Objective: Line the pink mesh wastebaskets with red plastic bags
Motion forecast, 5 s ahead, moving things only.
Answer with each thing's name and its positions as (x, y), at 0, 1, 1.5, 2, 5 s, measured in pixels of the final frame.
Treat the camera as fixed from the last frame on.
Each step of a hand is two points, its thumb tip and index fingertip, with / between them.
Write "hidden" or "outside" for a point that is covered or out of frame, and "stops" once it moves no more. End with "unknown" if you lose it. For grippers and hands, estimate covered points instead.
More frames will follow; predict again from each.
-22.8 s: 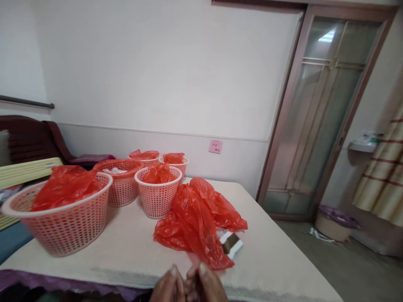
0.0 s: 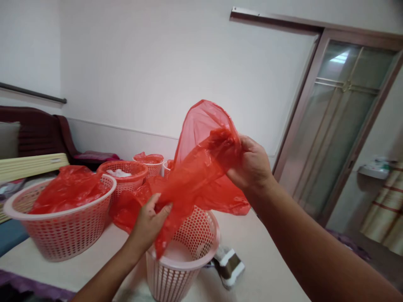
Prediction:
small pink mesh wastebasket: (181, 256) (181, 256) (181, 256) (181, 256) (174, 243)
empty red plastic bag: (203, 166) (176, 210) (188, 224) (181, 209) (187, 236)
left hand: (173, 201)/(171, 195) (140, 193)/(136, 183) (157, 211)/(155, 203) (158, 183)/(150, 169) unknown

